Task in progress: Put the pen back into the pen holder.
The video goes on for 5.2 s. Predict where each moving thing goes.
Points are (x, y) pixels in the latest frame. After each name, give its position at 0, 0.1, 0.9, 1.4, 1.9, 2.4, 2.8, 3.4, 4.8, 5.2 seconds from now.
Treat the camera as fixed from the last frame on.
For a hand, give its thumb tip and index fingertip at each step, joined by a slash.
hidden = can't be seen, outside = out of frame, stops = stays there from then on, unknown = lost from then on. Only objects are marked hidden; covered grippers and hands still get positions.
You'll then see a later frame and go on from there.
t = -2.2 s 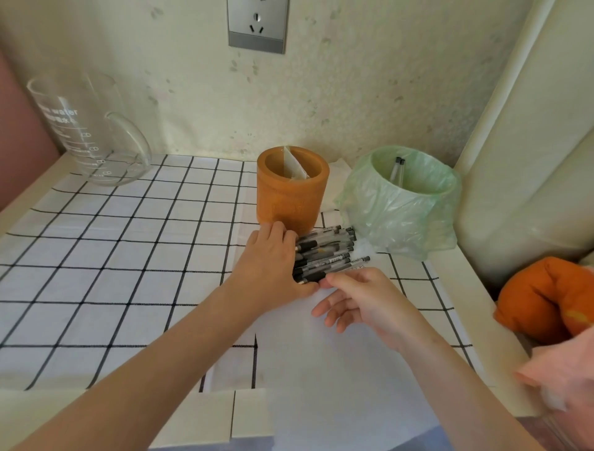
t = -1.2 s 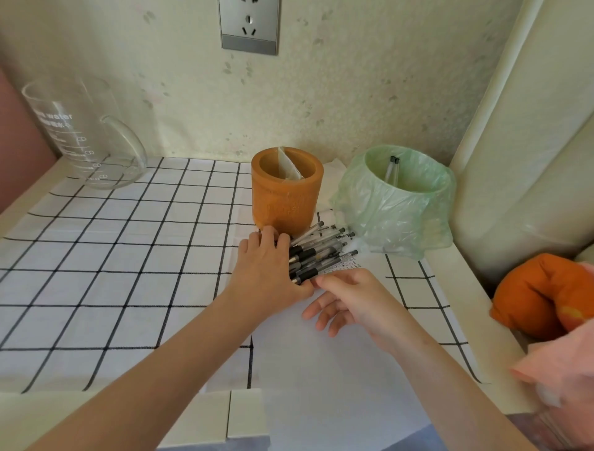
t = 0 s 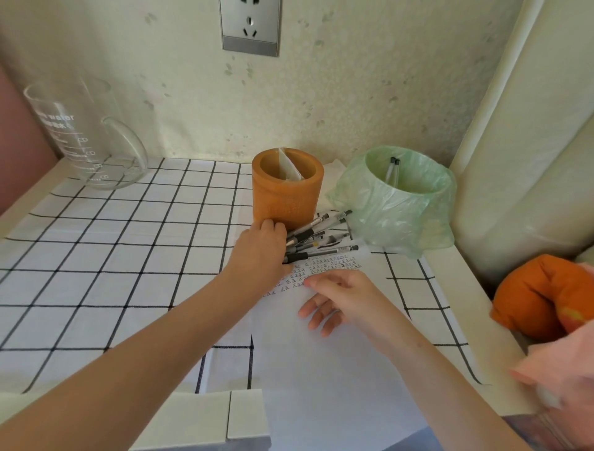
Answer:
orange pen holder: (287, 191) (287, 191) (287, 191) (287, 191) (288, 190) (262, 250) (268, 267) (241, 271) stops
bunch of black gel pens: (309, 241) (308, 239) (336, 261) (353, 260) (369, 262) (386, 258) (383, 262) (264, 217) (194, 195) (207, 200)
left hand: (297, 257)/(283, 229) (294, 257)/(280, 229) (334, 302)/(331, 267) (308, 289)/(278, 226) (318, 212)/(264, 157) (291, 291)/(242, 196) (291, 319)/(254, 221) (313, 243)/(321, 262) (226, 204)/(238, 223) (234, 218)/(251, 222)
right hand: (308, 282)/(301, 286) (306, 278)/(302, 286) (298, 261)/(301, 239) (333, 232)/(337, 231) (359, 229)/(362, 225) (375, 210)/(374, 212) (373, 207)/(366, 206) (226, 148)/(220, 159) (249, 178)/(249, 191) (219, 185)/(229, 206)

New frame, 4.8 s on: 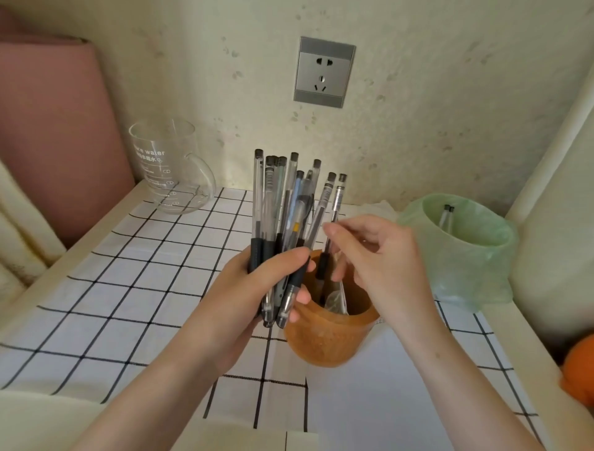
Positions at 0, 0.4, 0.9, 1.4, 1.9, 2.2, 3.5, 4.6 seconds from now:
bunch of black gel pens: (283, 237) (294, 243) (251, 231) (280, 237) (273, 237) (273, 237) (302, 236) (298, 241)
grey retractable pen: hidden hidden (272, 231) (305, 250) (356, 226) (319, 256) hidden hidden
left hand: (315, 249)/(316, 265) (323, 264)/(328, 265) (287, 237)/(286, 236) (309, 248)/(319, 259) (303, 247)/(316, 255) (303, 248)/(318, 253) (325, 268)/(339, 281) (325, 275)/(330, 305)
right hand: (327, 224)/(324, 234) (310, 231)/(314, 250) (353, 203)/(346, 216) (332, 210)/(327, 221) (354, 207)/(348, 219) (320, 236)/(332, 218) (325, 229)/(325, 235) (311, 235)/(301, 240)

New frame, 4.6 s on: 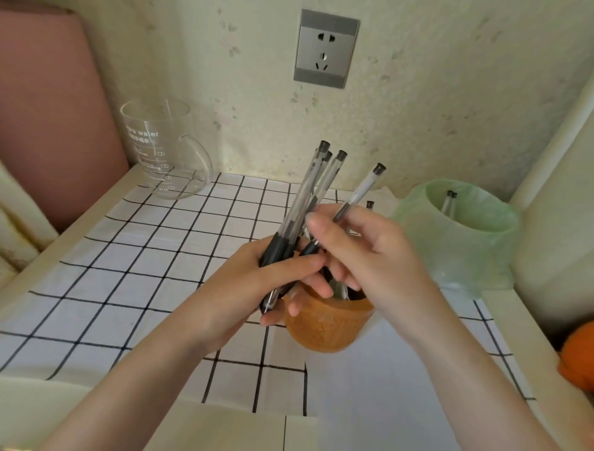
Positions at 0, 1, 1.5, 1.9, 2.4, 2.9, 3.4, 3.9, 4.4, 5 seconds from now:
bunch of black gel pens: (299, 223) (290, 209) (286, 207) (312, 214) (281, 201) (286, 201) (318, 217) (329, 249) stops
pair of black gel pens: hidden hidden hidden hidden (401, 182) (365, 218) (341, 229) hidden hidden hidden
left hand: (326, 259)/(332, 289) (296, 230)/(316, 242) (294, 227)/(312, 232) (315, 242)/(314, 267) (297, 222)/(298, 244) (294, 222)/(309, 220) (319, 248)/(311, 219) (306, 251)/(311, 214) (338, 276)/(327, 221) (350, 335)/(283, 202)
right hand: (312, 217)/(302, 222) (332, 205)/(345, 180) (322, 224)/(314, 203) (322, 197)/(319, 195) (413, 152)/(398, 179) (362, 188)/(364, 208) (317, 234)/(343, 253) (317, 225)/(294, 196) (302, 236)/(296, 180) (348, 348)/(365, 216)

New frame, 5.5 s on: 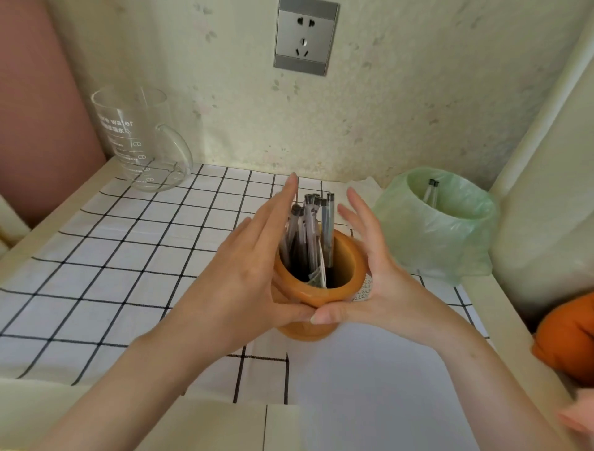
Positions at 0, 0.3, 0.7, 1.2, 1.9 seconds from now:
orange pen holder: (317, 286) (317, 286) (317, 286) (312, 286) (344, 233)
left hand: (336, 328)/(301, 175) (328, 323)/(303, 184) (323, 321)/(291, 181) (318, 336)/(264, 201) (349, 340)/(331, 282)
right hand: (311, 320)/(346, 187) (282, 293)/(300, 181) (291, 263)/(305, 181) (330, 300)/(357, 186) (328, 250)/(358, 196)

